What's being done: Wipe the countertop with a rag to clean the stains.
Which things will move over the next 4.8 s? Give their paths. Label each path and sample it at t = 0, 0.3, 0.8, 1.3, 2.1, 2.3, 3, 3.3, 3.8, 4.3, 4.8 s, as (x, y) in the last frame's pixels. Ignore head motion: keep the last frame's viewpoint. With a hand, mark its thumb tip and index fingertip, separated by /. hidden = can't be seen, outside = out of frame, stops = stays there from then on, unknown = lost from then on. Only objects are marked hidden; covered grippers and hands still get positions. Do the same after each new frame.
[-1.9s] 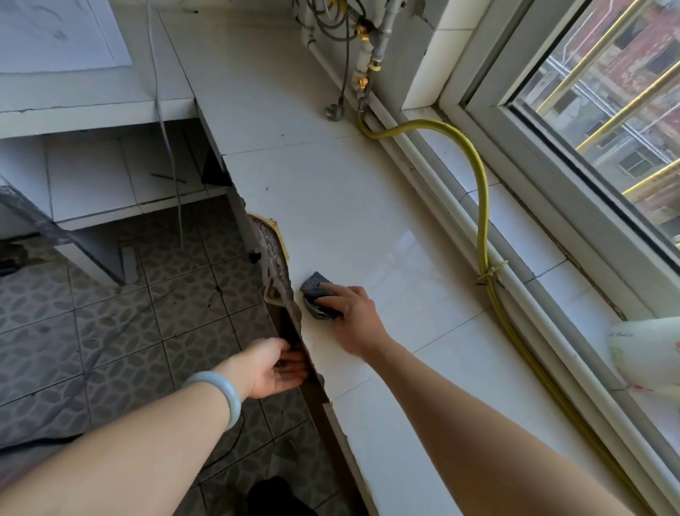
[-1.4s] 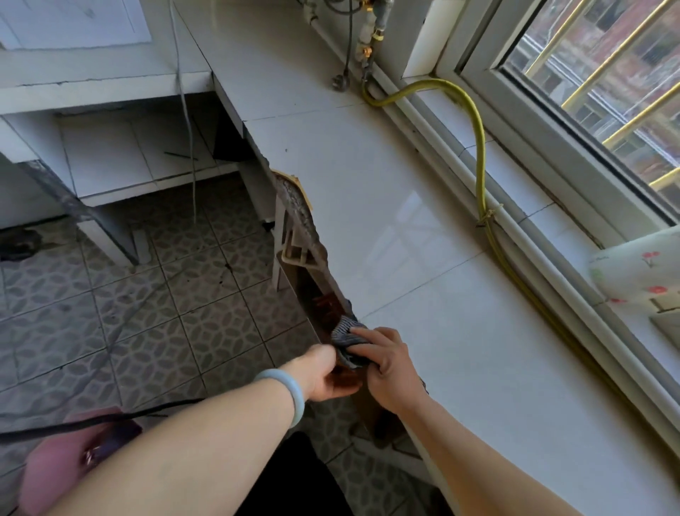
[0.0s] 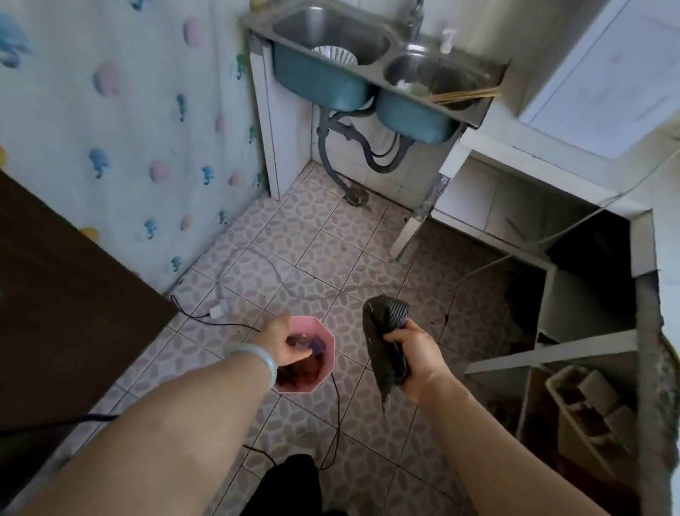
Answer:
dark striped rag: (385, 343) (367, 333) (325, 323) (323, 302) (327, 302) (327, 303) (376, 302) (409, 306) (511, 319) (603, 294) (661, 252)
left hand: (299, 323)/(299, 323) (293, 324)/(295, 327) (318, 313)/(322, 320) (312, 285)/(318, 298) (319, 324)/(328, 314) (304, 312)/(321, 304) (348, 304)/(366, 288) (377, 285)/(393, 266) (464, 294)/(465, 287) (545, 250)/(564, 249) (606, 201)/(624, 193)
right hand: (386, 344)/(377, 322) (370, 332)/(362, 312) (338, 324)/(324, 302) (328, 297)/(320, 279) (333, 297)/(324, 279) (337, 301)/(327, 282) (403, 280)/(400, 282) (442, 290)/(449, 283) (542, 291)/(544, 276) (619, 284)/(609, 267) outside

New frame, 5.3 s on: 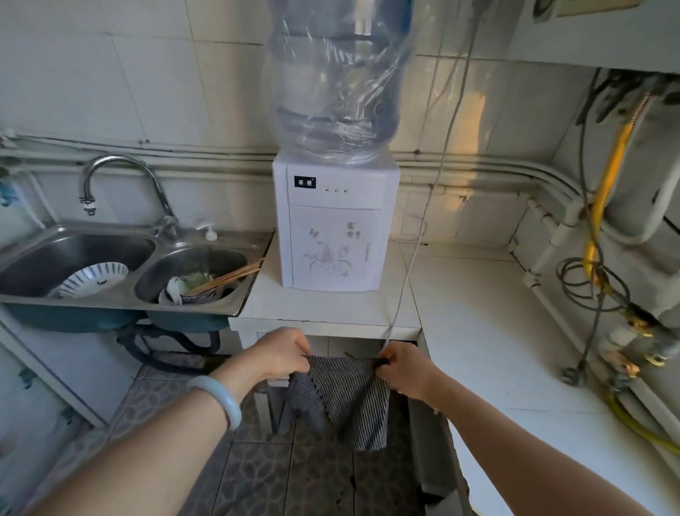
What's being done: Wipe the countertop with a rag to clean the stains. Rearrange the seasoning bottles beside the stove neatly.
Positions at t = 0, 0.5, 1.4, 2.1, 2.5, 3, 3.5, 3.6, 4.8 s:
dark striped rag: (342, 397) (322, 284) (328, 288) (328, 291) (331, 285) (373, 287) (373, 287) hidden hidden
left hand: (306, 365)/(312, 354) (301, 285)/(304, 279) (317, 321)/(325, 301) (317, 323)/(325, 301) (344, 311)/(347, 300) (454, 345)/(465, 350) (482, 377)/(472, 371) (500, 393)/(495, 380) outside
right hand: (378, 368)/(376, 365) (357, 291)/(359, 289) (347, 323)/(342, 305) (348, 326)/(342, 303) (414, 336)/(414, 316) (490, 406)/(486, 392) (535, 430)/(531, 417) (585, 453)/(589, 436) outside

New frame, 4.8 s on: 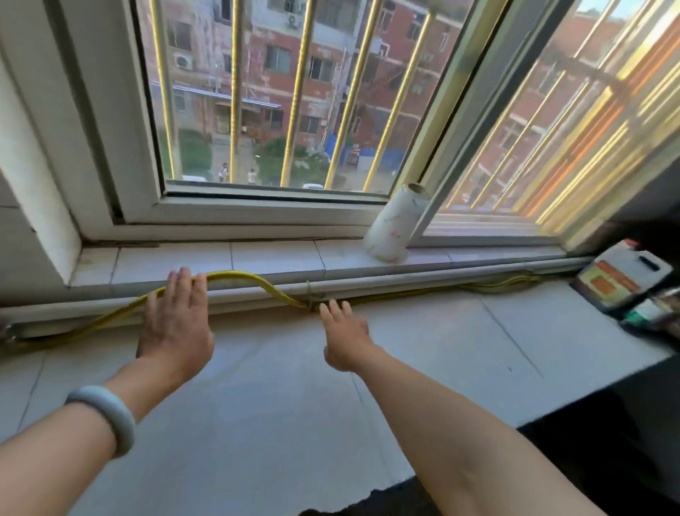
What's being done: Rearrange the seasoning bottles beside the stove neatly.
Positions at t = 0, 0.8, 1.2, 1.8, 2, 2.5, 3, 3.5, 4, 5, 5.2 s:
dark sauce bottle with red label: (667, 322) (667, 322) (667, 322) (667, 322) (667, 322) (667, 322) (667, 322) (667, 322) (667, 322) (668, 307) (656, 312)
left hand: (199, 329)/(193, 276) (374, 326)/(355, 305) (377, 331)/(352, 305) (393, 363)/(370, 334) (393, 364)/(369, 334) (428, 330)/(423, 332) (538, 325)/(529, 320) (606, 292)/(602, 290) (673, 268)/(676, 255) (641, 294)/(631, 276) (666, 316)/(631, 285)
right hand: (334, 343)/(325, 301) (420, 316)/(403, 294) (423, 320)/(409, 301) (439, 360)/(430, 339) (442, 366)/(430, 344) (507, 352)/(506, 360) (615, 350)/(587, 341) outside/(678, 324) outside (678, 313)/(676, 312) (673, 314)/(674, 314)

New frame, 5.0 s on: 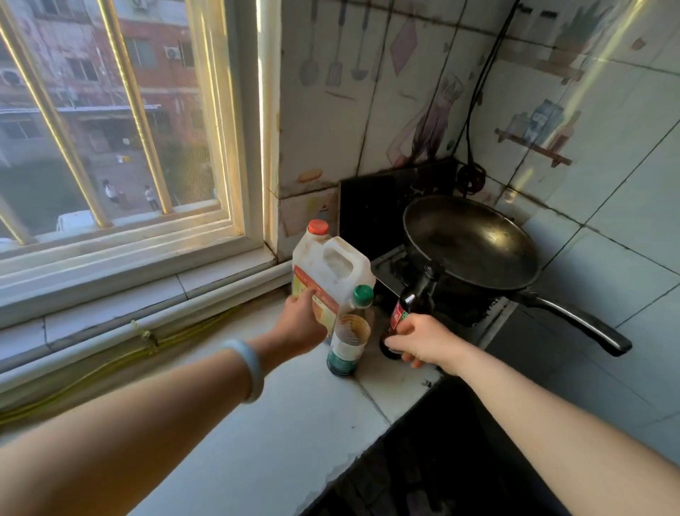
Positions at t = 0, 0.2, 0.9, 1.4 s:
dark sauce bottle with red label: (408, 311) (409, 314) (391, 314) (381, 310)
left hand: (325, 326)/(319, 289) (359, 360)/(327, 302) (345, 358)/(322, 302) (332, 339)/(310, 285)
right hand: (384, 342)/(393, 334) (397, 333)/(412, 323) (378, 329)/(388, 315) (364, 348)/(377, 305)

